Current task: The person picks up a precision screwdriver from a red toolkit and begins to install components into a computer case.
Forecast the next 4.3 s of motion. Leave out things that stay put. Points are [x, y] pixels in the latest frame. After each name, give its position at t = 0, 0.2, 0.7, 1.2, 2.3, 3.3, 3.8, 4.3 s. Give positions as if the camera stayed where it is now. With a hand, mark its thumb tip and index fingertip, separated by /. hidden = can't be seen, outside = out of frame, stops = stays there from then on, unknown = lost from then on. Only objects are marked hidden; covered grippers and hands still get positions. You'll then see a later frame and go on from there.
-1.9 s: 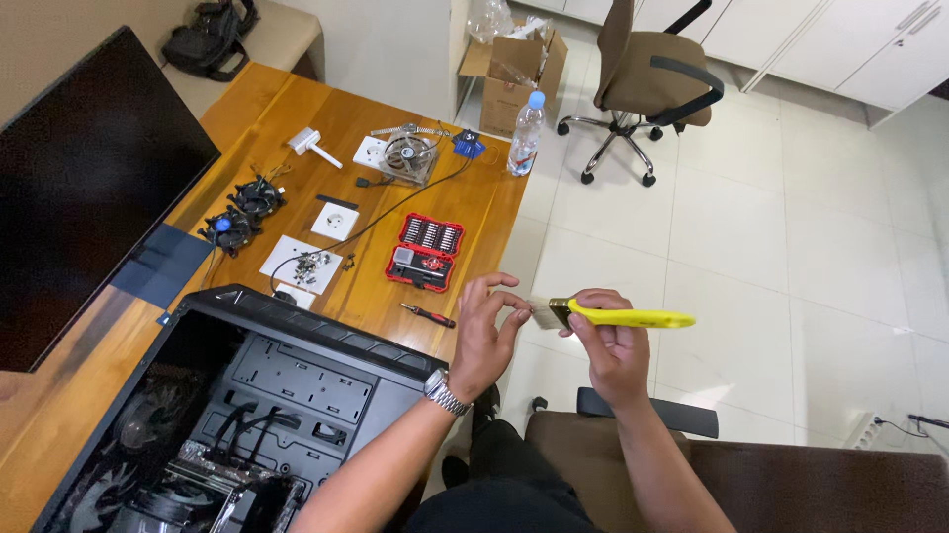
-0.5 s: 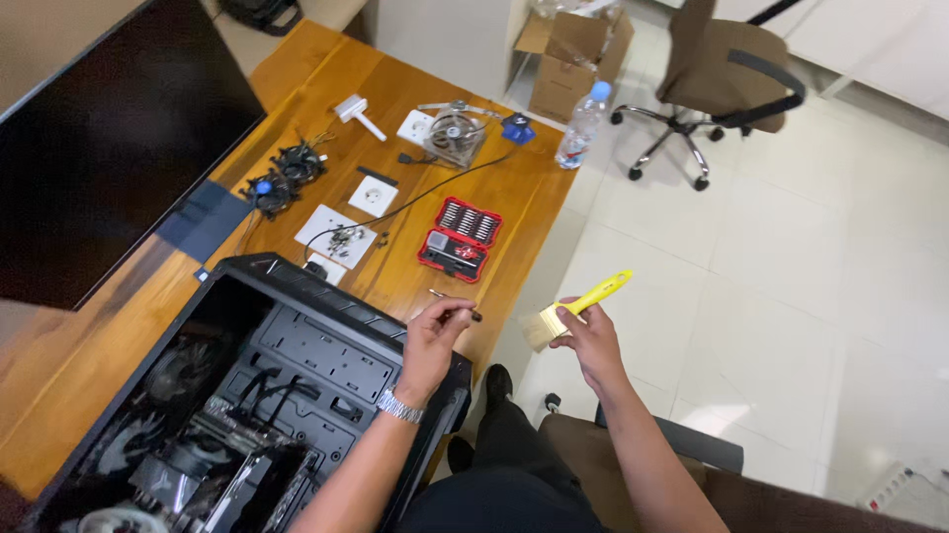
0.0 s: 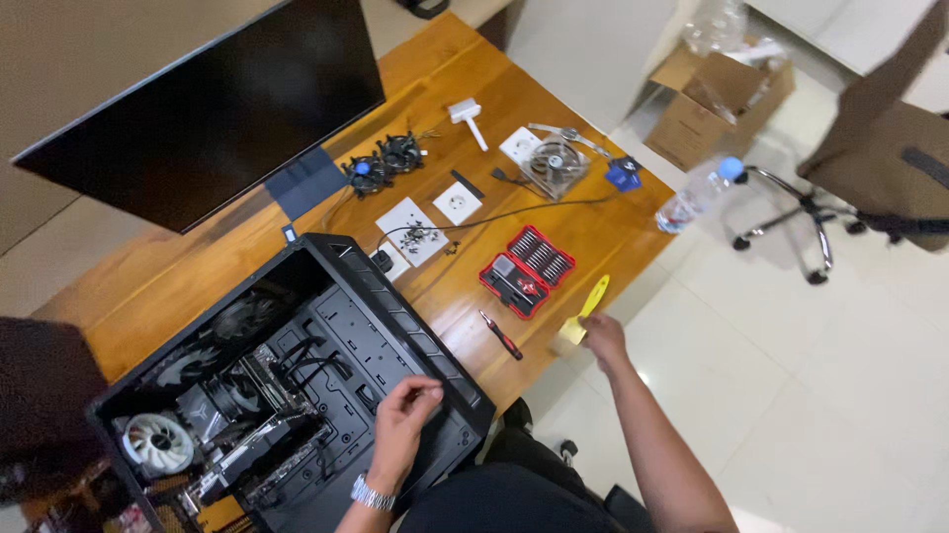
yellow-handled paintbrush: [583, 315] [596, 273] [590, 255] stops
red and black precision screwdriver: [501, 336] [501, 336] [501, 336] [501, 336] [445, 303] [235, 516] [230, 522] [223, 526]
left hand: [441, 394]/[441, 387] [425, 397]/[425, 390] [418, 393]/[416, 388] [436, 382]/[432, 375] [338, 472]/[337, 461] [250, 492]/[256, 484] stops
right hand: [580, 318]/[578, 322] [593, 272]/[596, 275] [588, 255]/[595, 258] [573, 277]/[567, 278] [457, 315]/[462, 287] [282, 506]/[264, 497] [278, 510]/[258, 502] [273, 520]/[255, 508]

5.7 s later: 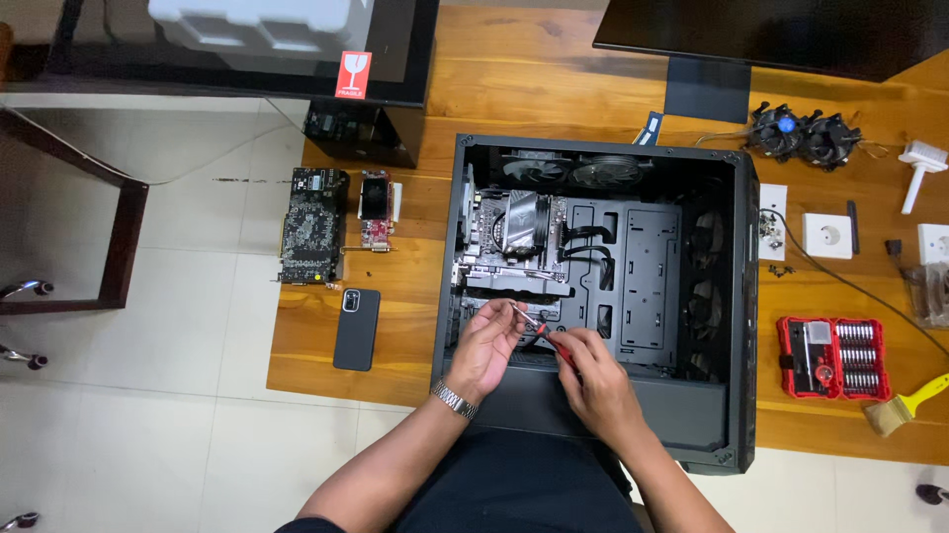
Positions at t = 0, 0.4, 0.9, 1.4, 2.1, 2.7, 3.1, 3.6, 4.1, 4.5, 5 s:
red and black precision screwdriver: [547, 336] [541, 330] [541, 330] [521, 327] [512, 312] [515, 288] [525, 269] [506, 277] [494, 269] [491, 274] [477, 271]
left hand: [512, 310]/[511, 305] [509, 305]/[510, 300] [506, 304]/[506, 299] [500, 304]/[502, 301] [497, 300]/[500, 299] [503, 310]/[499, 305] [521, 331]/[502, 291] [526, 337]/[497, 294] [464, 299]/[438, 279] [452, 287]/[447, 277] [463, 308]/[450, 288]
right hand: [560, 358]/[553, 336] [551, 353]/[549, 329] [546, 344]/[550, 332] [519, 335]/[508, 303] [506, 318]/[495, 299] [508, 302]/[497, 277] [522, 282]/[512, 258] [506, 291]/[491, 268] [496, 284]/[481, 267] [489, 286]/[474, 271] [477, 285]/[463, 279]

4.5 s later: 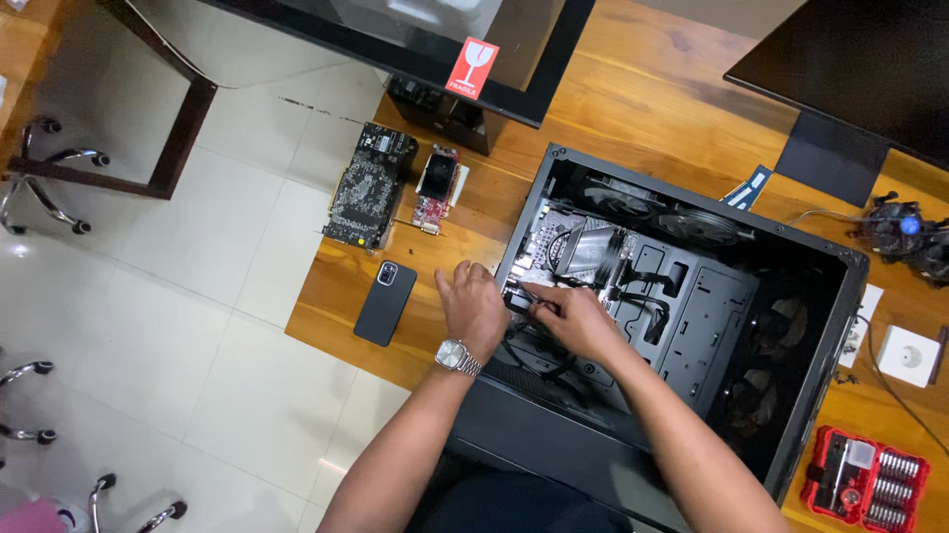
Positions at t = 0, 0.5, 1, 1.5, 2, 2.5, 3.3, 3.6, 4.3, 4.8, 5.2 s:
red and black precision screwdriver: [540, 301] [525, 291] [521, 292] [519, 292] [529, 299] [541, 292] [527, 275] [527, 276] [516, 278] [520, 282] hidden
left hand: [493, 295]/[491, 282] [499, 321]/[491, 297] [503, 326]/[497, 313] [501, 323]/[502, 303] [499, 328]/[498, 307] [490, 306]/[502, 293] [527, 289]/[531, 254] [528, 288]/[525, 255] [525, 297]/[523, 282] [521, 289]/[523, 284] [525, 288]/[527, 278]
right hand: [534, 313]/[523, 291] [521, 307]/[508, 294] [515, 297]/[517, 295] [514, 299]/[509, 296] [514, 299]/[522, 300] [513, 285]/[515, 294] [532, 289]/[534, 261] [526, 289]/[531, 272] [528, 281]/[532, 279] [531, 291]/[541, 283] [523, 281]/[540, 281]

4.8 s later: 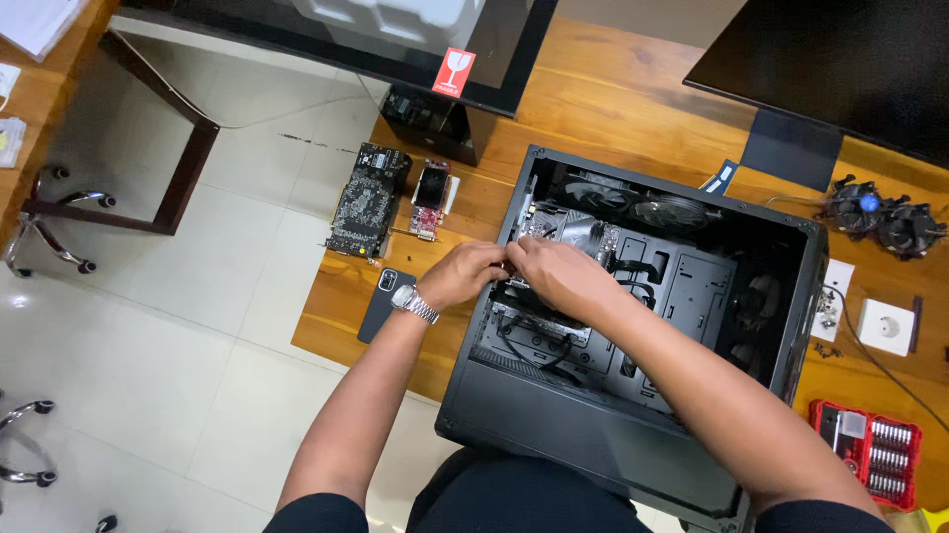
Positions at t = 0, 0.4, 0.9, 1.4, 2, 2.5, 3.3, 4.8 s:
left hand: [509, 274]/[511, 269] [512, 274]/[513, 263] [505, 271]/[503, 273] [502, 264]/[498, 268] [516, 286]/[507, 276] [502, 275]/[513, 244] [491, 309]/[489, 295] [496, 305]/[493, 284]
right hand: [518, 274]/[527, 267] [509, 266]/[525, 266] [517, 267]/[522, 263] [512, 263]/[520, 261] [507, 273]/[517, 263] [508, 269]/[509, 260] [513, 273]/[511, 271] [504, 275]/[519, 276]

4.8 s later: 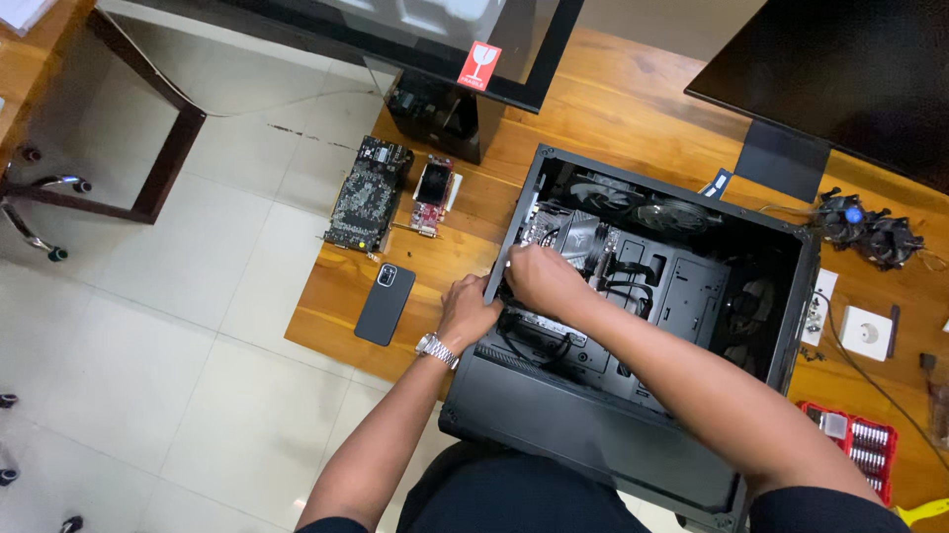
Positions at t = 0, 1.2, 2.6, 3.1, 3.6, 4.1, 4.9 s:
left hand: [499, 303]/[496, 282] [501, 297]/[498, 259] [501, 303]/[498, 271] stops

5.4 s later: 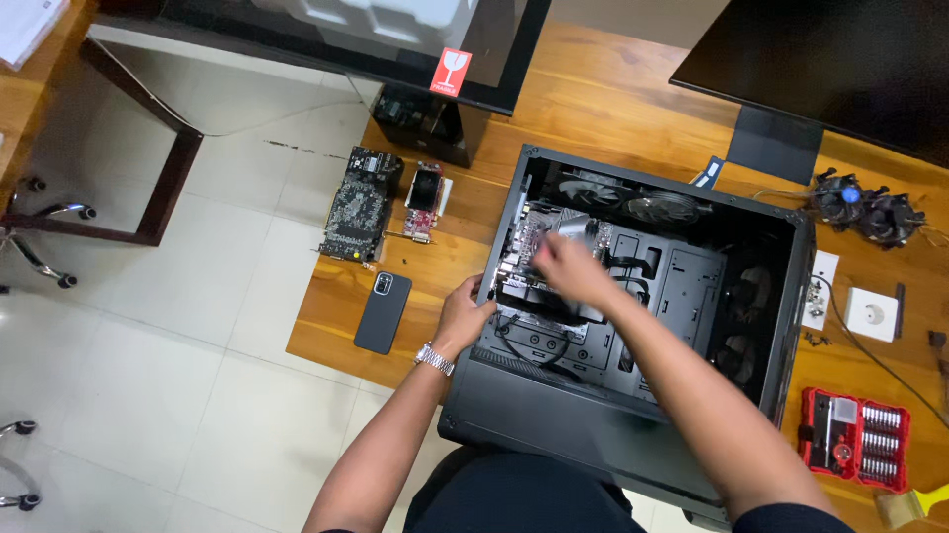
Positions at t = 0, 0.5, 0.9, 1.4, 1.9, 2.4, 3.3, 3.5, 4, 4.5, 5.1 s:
red and black precision screwdriver: [540, 246] [538, 254] [536, 261] [534, 270] [523, 296] [520, 287] hidden hidden hidden hidden hidden
right hand: [531, 267]/[537, 267] [524, 313]/[502, 289] [515, 317]/[502, 286] [529, 285]/[525, 270] [521, 307]/[509, 283] [514, 299]/[512, 283] [508, 268]/[507, 268] [506, 276]/[506, 271] [500, 276]/[507, 266] [509, 276]/[519, 273] [510, 272]/[513, 266]

